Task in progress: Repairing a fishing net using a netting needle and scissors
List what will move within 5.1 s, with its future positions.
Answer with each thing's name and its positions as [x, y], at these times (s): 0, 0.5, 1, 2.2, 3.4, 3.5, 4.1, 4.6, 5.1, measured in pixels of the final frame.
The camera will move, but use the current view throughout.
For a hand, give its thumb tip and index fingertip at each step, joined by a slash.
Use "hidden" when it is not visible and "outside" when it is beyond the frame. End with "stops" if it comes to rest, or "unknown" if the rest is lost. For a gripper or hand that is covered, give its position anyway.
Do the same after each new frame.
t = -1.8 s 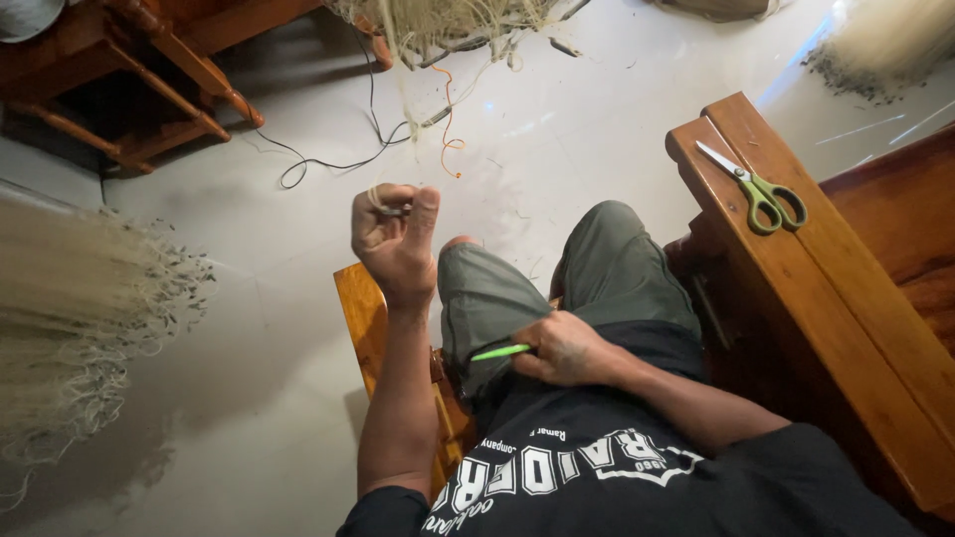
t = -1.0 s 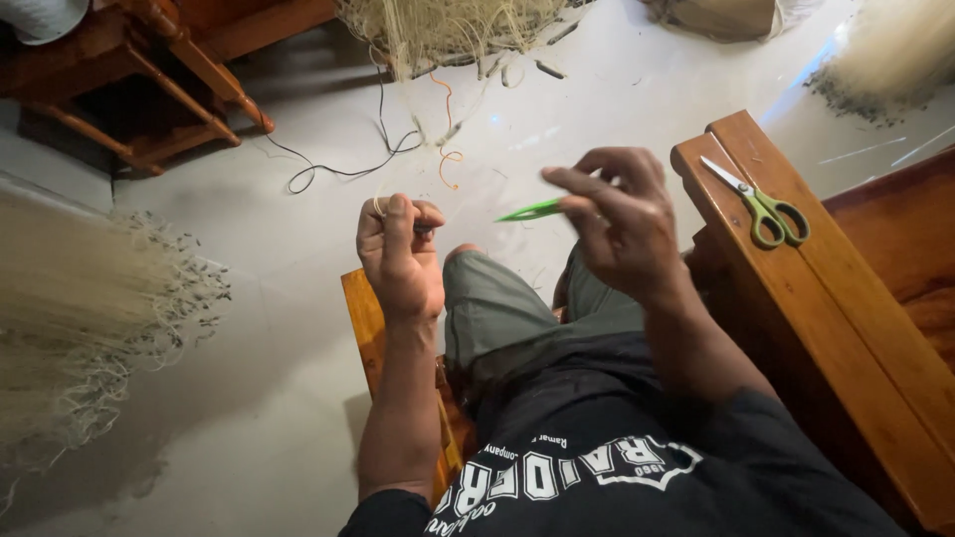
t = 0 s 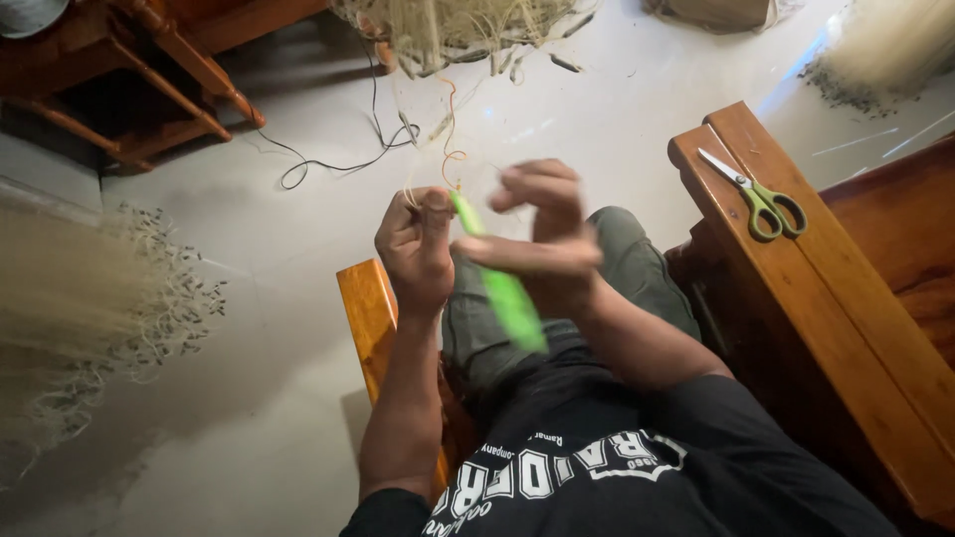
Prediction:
green netting needle: [495, 276] [558, 231] [513, 317] [490, 191] [489, 193] [487, 195] [478, 216] [463, 231] [550, 240]
gray metal net sinker: [429, 214] [408, 204] [414, 203] [448, 213] [457, 217] [465, 218] hidden hidden [422, 190]
left hand: [437, 193]/[447, 212] [385, 189]/[400, 203] [451, 195]/[423, 200] [456, 224]/[435, 183] [463, 225]/[445, 198] [466, 222]/[452, 199] [474, 250]/[443, 215] [467, 241]/[451, 212] [417, 191]/[405, 190]
right hand: [463, 277]/[456, 258] [549, 262]/[545, 265] [510, 336]/[521, 347] [501, 181]/[506, 172] [497, 179]/[519, 167] [492, 188]/[513, 171] [466, 278]/[448, 238] [455, 266]/[434, 274] [531, 260]/[543, 208]

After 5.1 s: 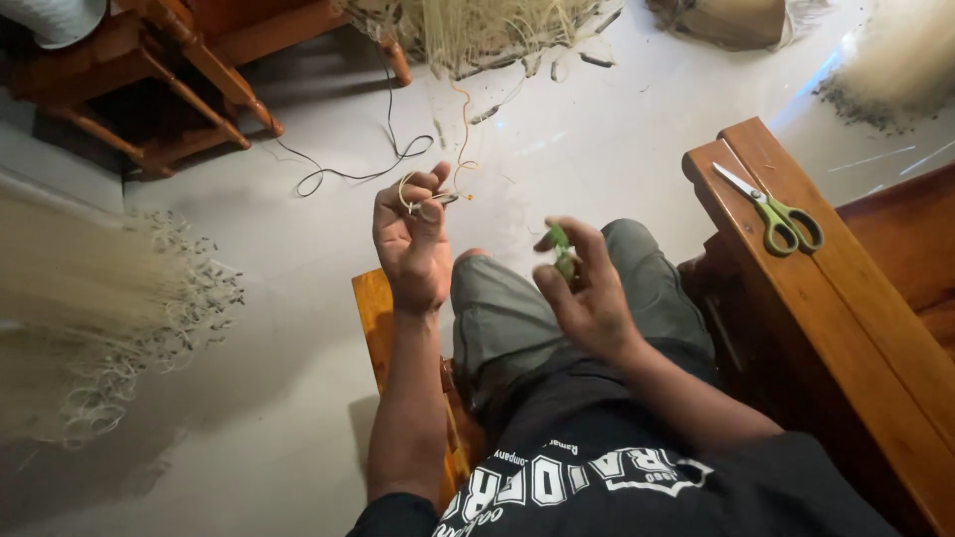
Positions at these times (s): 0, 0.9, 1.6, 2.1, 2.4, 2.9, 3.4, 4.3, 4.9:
green netting needle: [563, 251] [533, 344] [577, 203] [600, 108] [587, 98] [488, 207] [524, 277] [513, 189] [700, 287]
gray metal net sinker: [439, 200] [429, 208] [458, 211] [486, 212] [496, 211] [464, 196] [437, 183] [467, 210] [489, 198]
left hand: [434, 201]/[422, 199] [456, 222]/[407, 179] [456, 222]/[433, 200] [484, 235]/[479, 228] [505, 235]/[500, 223] [488, 217]/[482, 199] [454, 200]/[431, 193] [425, 240]/[445, 216] [438, 211]/[468, 200]
right hand: [543, 270]/[556, 220] [542, 349]/[525, 346] [599, 202]/[585, 179] [514, 131]/[549, 131] [512, 132]/[548, 144] [465, 203]/[480, 209] [528, 306]/[529, 301] [514, 186]/[520, 177] [652, 304]/[613, 281]

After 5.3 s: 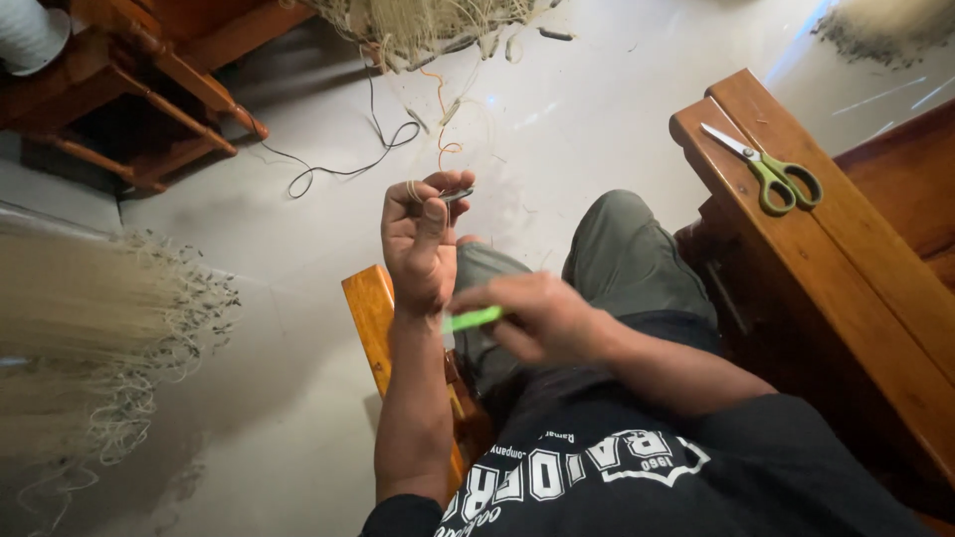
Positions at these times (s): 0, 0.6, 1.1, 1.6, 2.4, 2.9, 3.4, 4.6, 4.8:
green netting needle: [477, 318] [459, 365] [544, 375] [563, 266] [454, 206] [679, 217] [552, 310] [495, 353] [507, 269]
pale nylon fishing net: [425, 24] [436, 28] [440, 29] [432, 32] [432, 26] [444, 27] stops
gray metal net sinker: [455, 195] [460, 204] [468, 203] [452, 200] [441, 199] [434, 198] hidden [488, 209] [471, 210]
left hand: [434, 203]/[429, 195] [429, 209]/[433, 203] [436, 209]/[439, 203] [413, 192]/[419, 197] [436, 217]/[442, 216] [398, 195]/[415, 203] [373, 204]/[393, 210] [478, 251]/[454, 227] [443, 251]/[439, 228]
right hand: [484, 321]/[449, 300] [479, 369]/[451, 351] [527, 373]/[490, 369] [574, 308]/[530, 254] [475, 230]/[458, 186] [571, 279]/[514, 251] [550, 324]/[539, 327] [523, 393]/[471, 350] [534, 270]/[520, 286]

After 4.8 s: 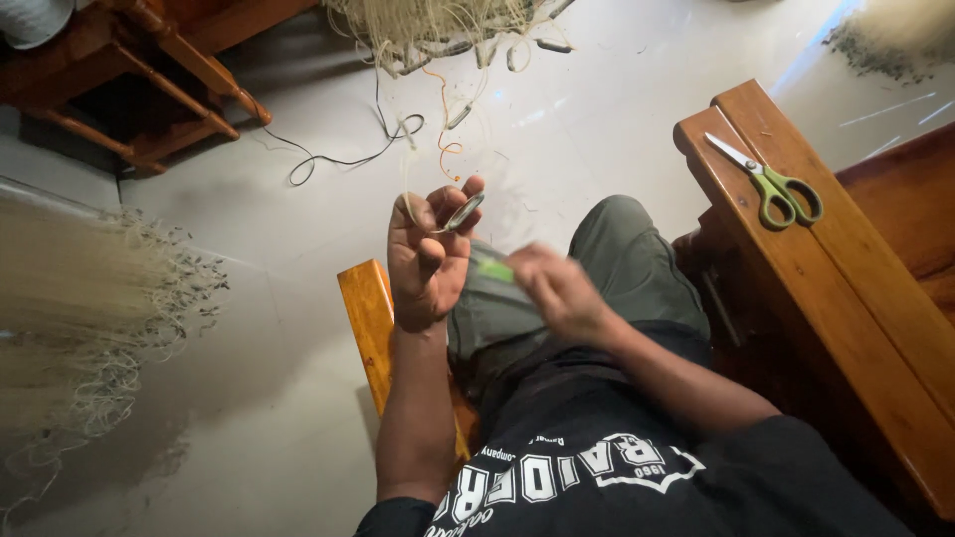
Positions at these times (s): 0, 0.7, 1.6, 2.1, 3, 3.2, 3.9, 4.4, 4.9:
green netting needle: [498, 272] [458, 225] [740, 261] [518, 284] [545, 220] [522, 210] [500, 280] [521, 259] [740, 261]
pale nylon fishing net: [440, 25] [447, 12] [459, 23] [462, 26] [452, 23] [453, 21] [461, 24] [467, 28] [456, 34]
gray metal net sinker: [464, 212] hidden [460, 218] [429, 225] [464, 217] [452, 216] [457, 211] [448, 210] [437, 201]
left hand: [434, 252]/[431, 228] [394, 275]/[444, 212] [501, 246]/[438, 221] [471, 238]/[412, 228] [440, 238]/[444, 221] [416, 233]/[429, 217] [424, 229]/[439, 217] [410, 221]/[425, 212] [401, 208]/[414, 209]
right hand: [525, 274]/[511, 289] [471, 258]/[477, 191] [771, 291]/[789, 251] [527, 273]/[498, 274] [569, 216]/[524, 203] [535, 189]/[504, 185] [501, 293]/[480, 297] [532, 269]/[497, 271] [781, 274]/[784, 269]

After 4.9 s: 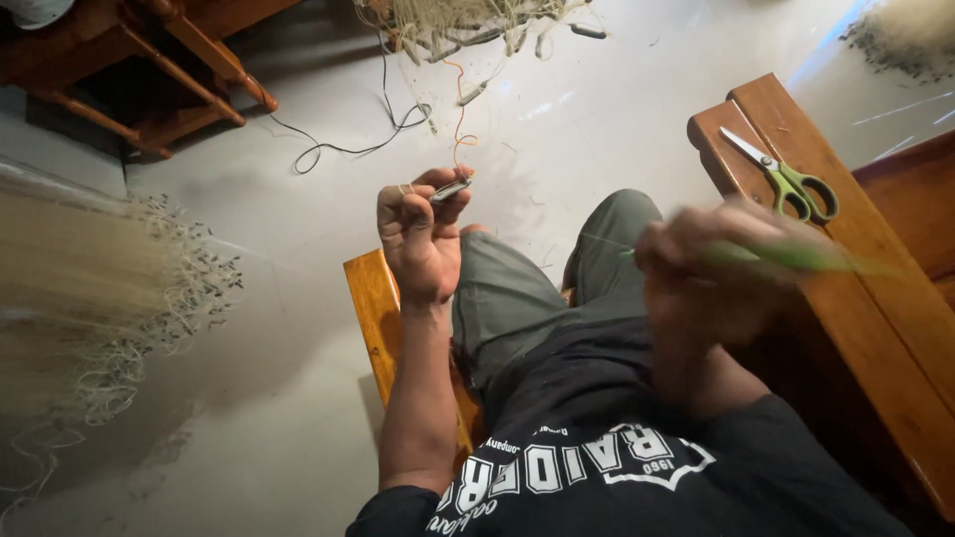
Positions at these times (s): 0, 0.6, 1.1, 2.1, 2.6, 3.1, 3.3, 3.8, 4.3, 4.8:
green netting needle: [761, 257] [565, 328] [504, 374] [451, 403] [471, 383] [483, 400] [535, 375] [543, 349] [553, 143] [482, 185]
pale nylon fishing net: [475, 18] [461, 15] [459, 11] [481, 9] [479, 5] outside outside outside outside outside
gray metal net sinker: [451, 189] [450, 189] [467, 192] [485, 192] [461, 179] [479, 184] [488, 186] [489, 184] [468, 196] [467, 185]
left hand: [414, 196]/[427, 198] [409, 199]/[424, 197] [433, 203]/[442, 201] [523, 222]/[510, 217] [404, 209]/[439, 191] [451, 205]/[455, 202] [466, 208]/[464, 203] [464, 198]/[463, 203] [441, 200]/[447, 215] [459, 208]/[456, 203]
right hand: [803, 270]/[807, 265] [548, 332]/[523, 328] [502, 377]/[480, 366] [458, 402]/[440, 380] [472, 383]/[443, 363] [492, 395]/[455, 379] [508, 368]/[469, 363] [547, 378]/[523, 326] [501, 154]/[508, 150] [462, 206]/[440, 185]

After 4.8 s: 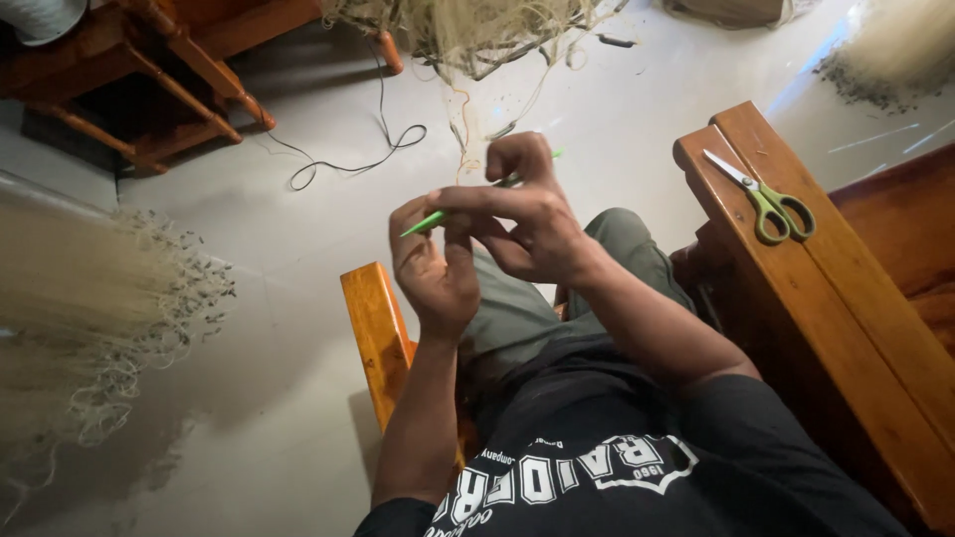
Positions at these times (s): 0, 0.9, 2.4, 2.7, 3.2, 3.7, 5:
green netting needle: [477, 197] [528, 304] [658, 162] [626, 178] [598, 167] [590, 127] [496, 202]
pale nylon fishing net: [477, 30] [477, 20] outside outside outside outside [504, 3]
gray metal net sinker: [463, 197] [461, 183] [598, 200] [573, 215] [531, 196] [532, 208] [471, 202]
left hand: [456, 218]/[453, 214] [434, 195]/[437, 206] [556, 196]/[564, 202] [552, 249]/[536, 224] [507, 228]/[494, 218] [517, 236]/[500, 225] [450, 255]/[446, 232]
right hand: [458, 216]/[438, 196] [512, 317]/[499, 301] [619, 180]/[604, 180] [589, 195]/[574, 197] [618, 150]/[574, 131] [537, 171]/[544, 159] [514, 203]/[504, 193]

